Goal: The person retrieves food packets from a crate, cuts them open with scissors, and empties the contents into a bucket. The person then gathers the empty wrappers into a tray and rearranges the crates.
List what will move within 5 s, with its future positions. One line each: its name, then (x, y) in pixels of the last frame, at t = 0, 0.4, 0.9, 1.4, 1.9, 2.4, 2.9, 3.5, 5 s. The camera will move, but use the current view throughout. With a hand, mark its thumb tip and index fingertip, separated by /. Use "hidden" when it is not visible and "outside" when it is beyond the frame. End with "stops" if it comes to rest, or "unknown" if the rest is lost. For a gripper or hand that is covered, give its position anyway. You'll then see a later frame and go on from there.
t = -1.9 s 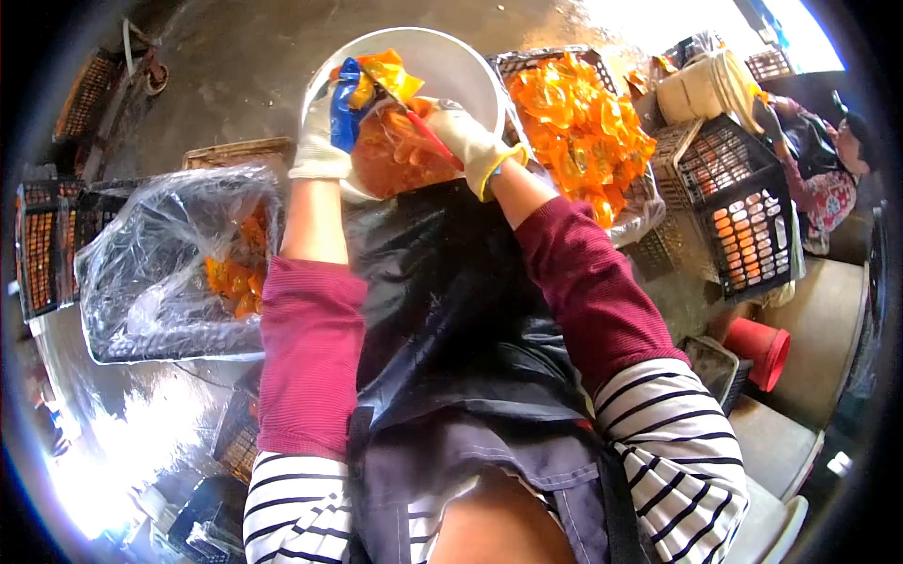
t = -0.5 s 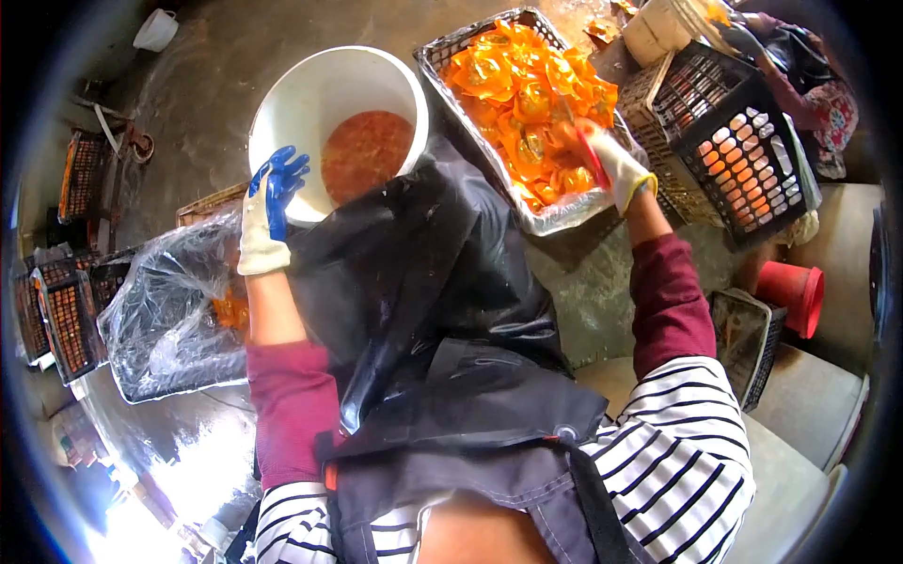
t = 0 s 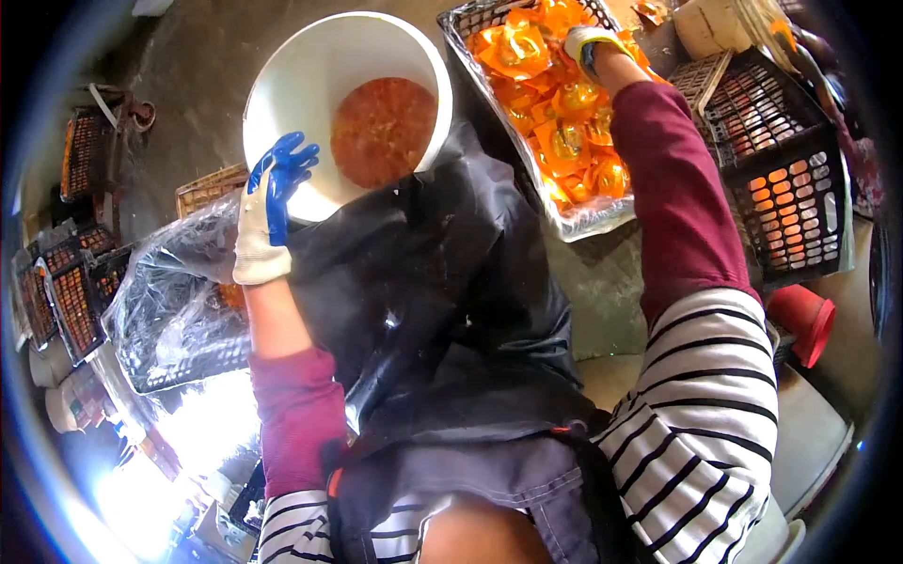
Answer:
red-handled scissors: hidden hidden hidden (653, 167) (561, 142) (340, 153) (317, 149) (341, 104) (335, 117)
orange food packet: hidden hidden hidden hidden (238, 248) (242, 244) (190, 255) (307, 92) (263, 100)
left hand: (276, 155)/(298, 137) (290, 168)/(305, 148) (287, 176)/(301, 155) (177, 300)/(166, 282) (245, 256)/(233, 257) (253, 249)/(252, 247) (202, 277)/(200, 267) (301, 110)/(272, 89) (245, 127)/(248, 117)
right hand: (574, 45)/(577, 44) (624, 173)/(627, 173) (596, 198)/(604, 192) (632, 149)/(622, 138) (531, 126)/(523, 101) (297, 123)/(301, 115) (291, 147)/(287, 154) (311, 106)/(313, 104) (326, 132)/(325, 115)

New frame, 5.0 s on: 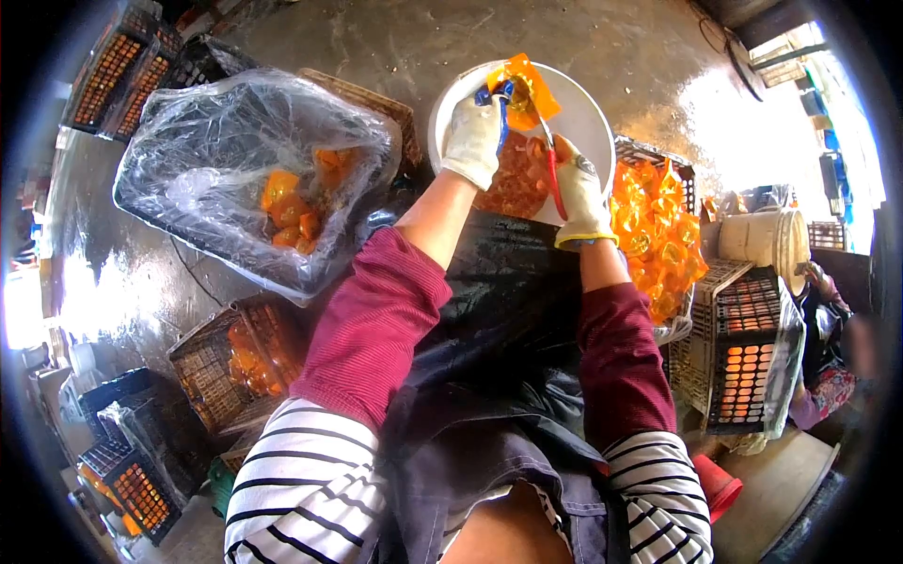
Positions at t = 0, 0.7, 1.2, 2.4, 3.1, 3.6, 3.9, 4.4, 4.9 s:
red-handled scissors: (549, 149) (557, 148) (547, 154) (626, 179) (588, 156) (590, 148) (581, 151) (578, 160) (575, 158)
left hand: (497, 93)/(491, 86) (524, 121)/(520, 115) (507, 105)/(502, 105) (330, 122)/(342, 106) (360, 151)/(339, 137) (360, 151)/(351, 158) (357, 153)/(356, 153) (360, 163)/(358, 168) (336, 173)/(338, 167)
right hand: (538, 153)/(539, 141) (550, 147)/(547, 134) (545, 154)/(551, 142) (659, 164)/(617, 137) (608, 125)/(578, 117) (599, 118)/(571, 116) (591, 118)/(563, 117) (592, 141)/(566, 133) (575, 148)/(553, 140)

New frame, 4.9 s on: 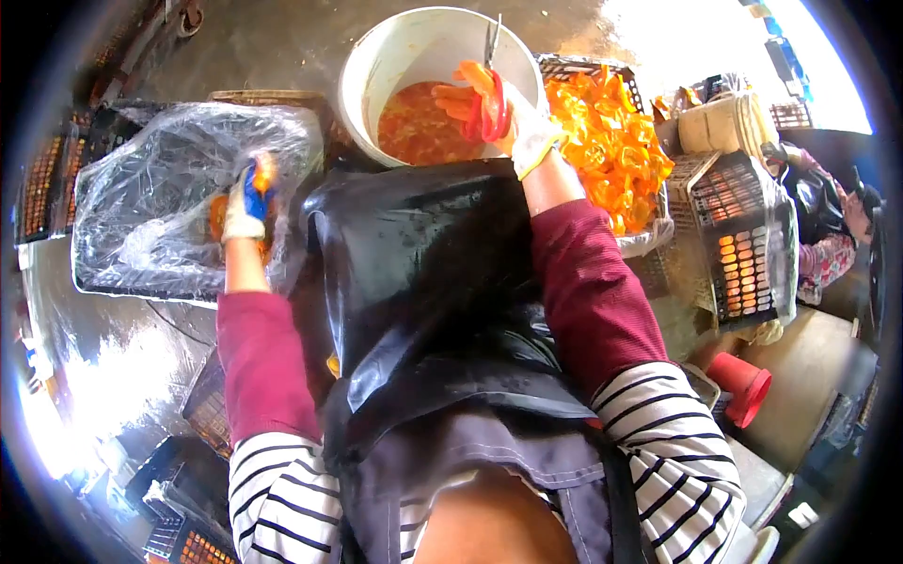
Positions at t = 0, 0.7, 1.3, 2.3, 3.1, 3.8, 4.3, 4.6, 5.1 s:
red-handled scissors: (488, 82) (504, 89) (492, 71) (453, 97) (454, 92) (454, 89) (458, 89) (507, 99) (518, 89)
orange food packet: (262, 173) (162, 275) (273, 47) (398, 58) (419, 57) (419, 42) (423, 39) (514, 7) hidden
left hand: (266, 179)/(267, 174) (147, 280)/(154, 237) (295, 46)/(291, 48) (387, 41)/(400, 45) (401, 72)/(400, 59) (394, 37)/(405, 28) (412, 49)/(404, 45) (299, 67)/(315, 50) (227, 165)/(246, 170)
right hand: (485, 72)/(461, 72) (479, 70)/(454, 72) (483, 64)/(465, 69) (437, 106)/(428, 95) (444, 97)/(450, 89) (440, 93)/(434, 95) (447, 101)/(447, 91) (518, 56)/(489, 58) (536, 49)/(489, 46)

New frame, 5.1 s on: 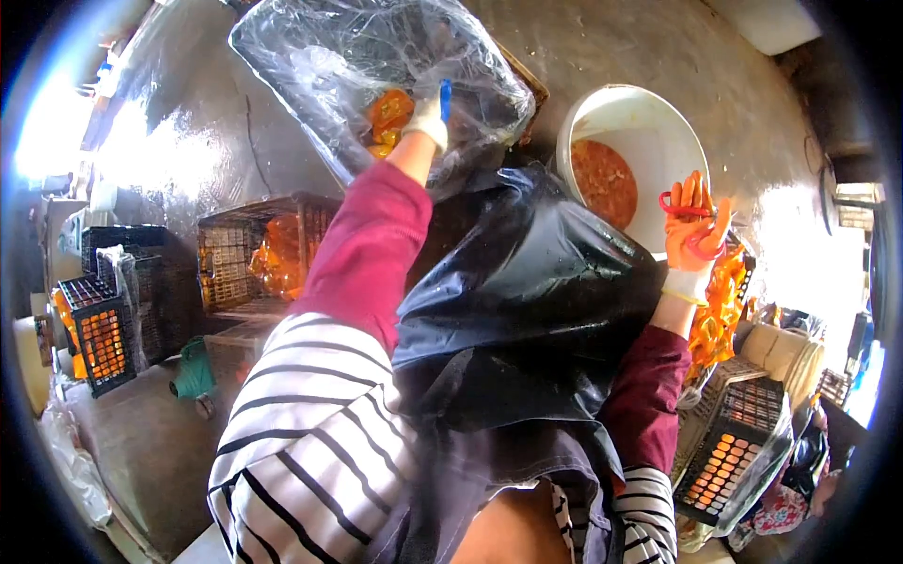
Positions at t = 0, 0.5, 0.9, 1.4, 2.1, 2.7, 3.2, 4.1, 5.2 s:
red-handled scissors: (700, 223) (696, 217) (693, 212) (681, 180) (682, 197) (641, 186) (643, 190) (651, 194) (668, 202)
orange food packet: hidden hidden hidden hidden (509, 65) (644, 125) (648, 131) (652, 150) (688, 159)

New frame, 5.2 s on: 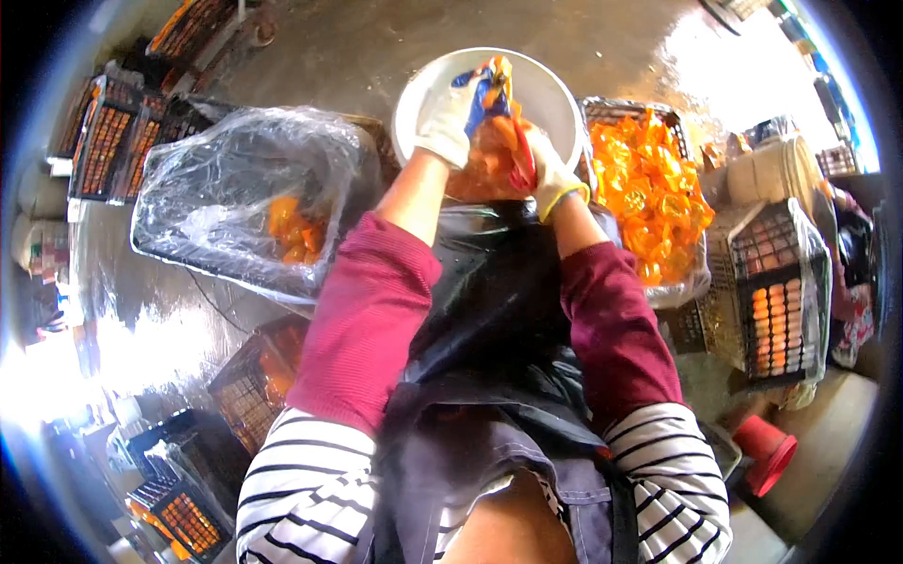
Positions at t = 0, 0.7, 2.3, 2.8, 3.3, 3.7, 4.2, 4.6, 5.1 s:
red-handled scissors: (518, 135) (563, 128) (494, 158) (476, 145) (483, 144) (487, 142) (489, 134) (496, 144) (588, 130)
orange food packet: hidden (269, 228) (365, 93) (429, 94) (453, 95) (466, 101) (463, 96) (473, 93) hidden
left hand: (485, 75)/(496, 74) (244, 208)/(252, 204) (343, 84)/(359, 78) (397, 76)/(423, 75) (447, 96)/(447, 98) (464, 110)/(449, 106) (455, 92)/(453, 91) (477, 93)/(462, 80) (270, 195)/(276, 203)
right hand: (504, 119)/(493, 121) (583, 99)/(542, 86) (474, 145)/(468, 140) (463, 155)/(465, 148) (468, 145)/(469, 140) (470, 142)/(477, 138) (472, 137)/(467, 138) (484, 125)/(465, 134) (601, 102)/(552, 84)

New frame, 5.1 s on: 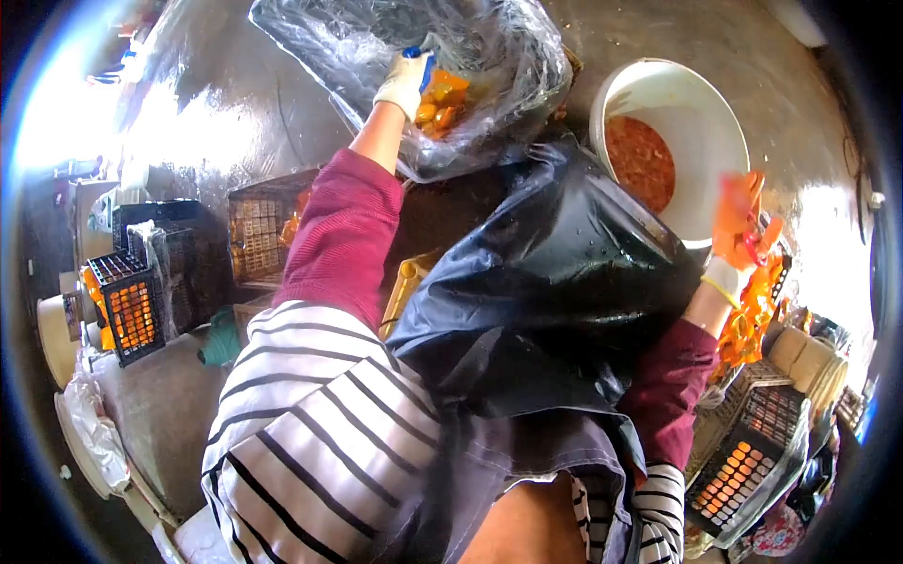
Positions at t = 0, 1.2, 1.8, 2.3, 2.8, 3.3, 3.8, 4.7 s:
red-handled scissors: (755, 233) (716, 187) (685, 164) (678, 168) (679, 164) (682, 166) (692, 171) (691, 163)
orange food packet: (444, 86) (516, 28) (629, 39) (677, 95) (688, 105) (693, 123) (688, 117) (693, 109)
left hand: (438, 52)/(437, 63) (514, 4)/(522, 4) (630, 16)/(638, 20) (682, 72)/(684, 78) (692, 81)/(683, 87) (686, 105)/(677, 104) (691, 105)/(682, 101) (686, 109)/(681, 99)
right hand: (779, 224)/(756, 175) (737, 173)/(711, 149) (679, 151)/(669, 141) (665, 163)/(656, 159) (667, 154)/(659, 153) (672, 152)/(668, 149) (679, 159)/(668, 155) (689, 163)/(696, 151)

